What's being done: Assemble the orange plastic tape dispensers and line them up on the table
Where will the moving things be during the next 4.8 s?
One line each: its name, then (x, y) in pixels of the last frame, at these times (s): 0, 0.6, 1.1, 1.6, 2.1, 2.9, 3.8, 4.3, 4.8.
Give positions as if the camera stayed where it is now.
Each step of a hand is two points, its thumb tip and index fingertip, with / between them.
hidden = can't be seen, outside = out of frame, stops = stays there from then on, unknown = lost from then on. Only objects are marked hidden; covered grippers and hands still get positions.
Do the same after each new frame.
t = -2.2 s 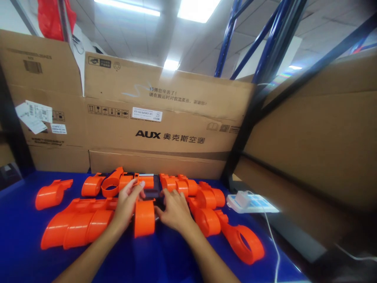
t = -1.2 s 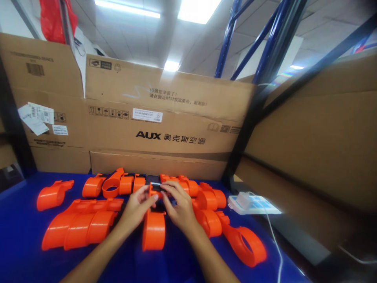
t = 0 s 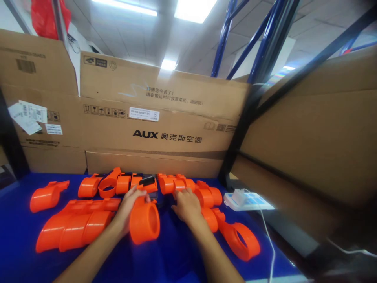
orange tape dispenser: (144, 214) (145, 215) (147, 225) (146, 224) (148, 225) (148, 227) (142, 236) (142, 235) (136, 219)
black plastic cover plate: (147, 181) (147, 182) (152, 186) (150, 185) (151, 187) (152, 189) (152, 191) hidden hidden
blue plastic side piece: hidden hidden (170, 189) (164, 187) (162, 190) (161, 194) (160, 194) (153, 194) (138, 182)
left hand: (146, 191)/(145, 194) (147, 191)/(145, 193) (151, 194)/(152, 191) (151, 192)/(151, 190) (152, 193)/(151, 189) (153, 194)/(152, 189) (156, 196)/(158, 184) (156, 198)/(160, 189) (137, 181)/(150, 182)
right hand: (174, 204)/(176, 198) (174, 205)/(177, 200) (167, 188)/(170, 193) (165, 189)/(167, 193) (164, 196)/(166, 200) (162, 197)/(166, 204) (165, 188)/(160, 184) (156, 194)/(160, 192) (170, 211)/(172, 210)

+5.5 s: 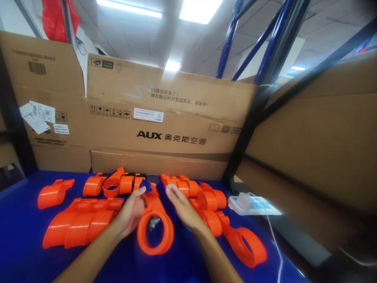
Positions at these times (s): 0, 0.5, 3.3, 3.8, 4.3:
orange tape dispenser: (155, 224) (164, 203) (72, 170) (81, 184) (77, 186)
left hand: (147, 188)/(158, 184) (148, 189)/(145, 177) (78, 165)/(67, 170) (87, 176)/(76, 181) (67, 180)/(60, 184)
right hand: (166, 190)/(167, 194) (167, 191)/(166, 183) (184, 183)/(168, 186) (185, 184)/(169, 188) (192, 184)/(176, 188)

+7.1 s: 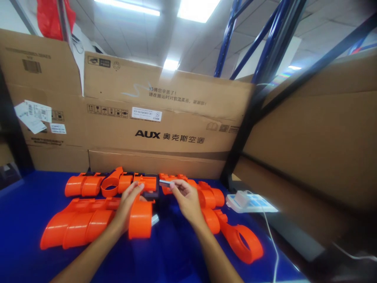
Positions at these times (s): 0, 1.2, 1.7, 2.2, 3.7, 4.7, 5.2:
orange tape dispenser: hidden (143, 217) (143, 222) (145, 219) (151, 220) (141, 214) (140, 215)
black plastic cover plate: hidden hidden hidden hidden (162, 186) (146, 180) (146, 181)
metal cutter blade: (167, 182) (165, 183) (163, 185) (158, 181) (151, 183) hidden hidden
right hand: (170, 185)/(169, 184) (170, 185)/(169, 188) (169, 187)/(167, 185) (168, 188)/(163, 185) (168, 190)/(165, 182) (171, 201)/(170, 200) (169, 198)/(168, 198)

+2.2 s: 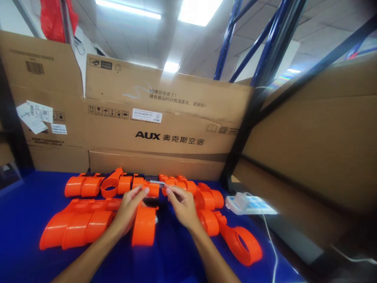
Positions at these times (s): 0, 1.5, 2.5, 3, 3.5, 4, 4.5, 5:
black plastic cover plate: hidden (162, 187) (146, 181) (145, 181) (146, 183) (149, 185) stops
blue plastic side piece: hidden hidden hidden hidden (165, 195) (164, 192) (164, 187) (162, 194)
left hand: (149, 188)/(151, 190) (154, 192)/(154, 187) (147, 190)/(145, 184) (147, 188)/(145, 182) (149, 188)/(146, 183) (151, 190)/(151, 185) stops
right hand: (167, 189)/(163, 186) (167, 191)/(164, 183) (170, 202)/(169, 201) (168, 199)/(168, 199) (163, 198)/(163, 193) (161, 193)/(162, 187) (164, 192)/(160, 181) (160, 196)/(161, 197)

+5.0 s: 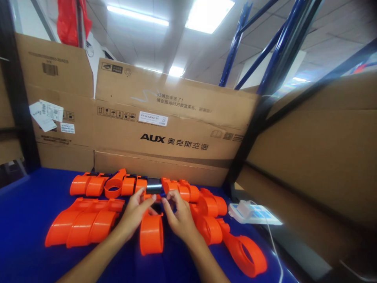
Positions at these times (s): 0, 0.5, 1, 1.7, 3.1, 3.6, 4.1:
orange tape dispenser: (152, 226) (152, 228) (148, 234) (148, 242) (157, 242) (155, 223) (165, 211)
blue plastic side piece: (166, 197) (164, 198) (167, 196) (159, 198) (157, 198) (145, 187) (151, 191)
left hand: (157, 195)/(156, 188) (157, 196)/(157, 189) (159, 198)/(159, 187) (162, 202)/(163, 193) (157, 198)/(164, 196) (146, 188)/(155, 182) (153, 193)/(149, 179)
right hand: (165, 200)/(165, 201) (164, 201)/(164, 206) (174, 194)/(173, 188) (164, 196)/(167, 194) (177, 197)/(177, 195) (167, 193)/(164, 185) (170, 198)/(168, 184)

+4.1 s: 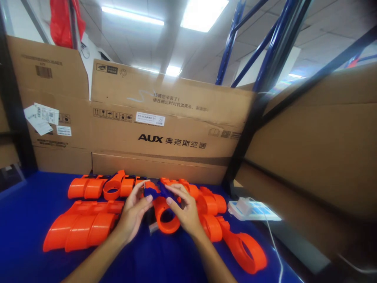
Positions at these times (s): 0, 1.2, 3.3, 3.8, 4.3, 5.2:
orange tape dispenser: (164, 211) (148, 197) hidden hidden (57, 198) (57, 198)
orange tape dispenser: (169, 182) (169, 182) (169, 182) (169, 182) (170, 189) (156, 195)
blue plastic side piece: (166, 191) (161, 200) hidden hidden hidden hidden
right hand: (169, 198)/(167, 185) (159, 212)/(162, 187) (180, 189)/(164, 190) (171, 194)/(171, 181) (172, 197)/(171, 180) (157, 212)/(156, 189)

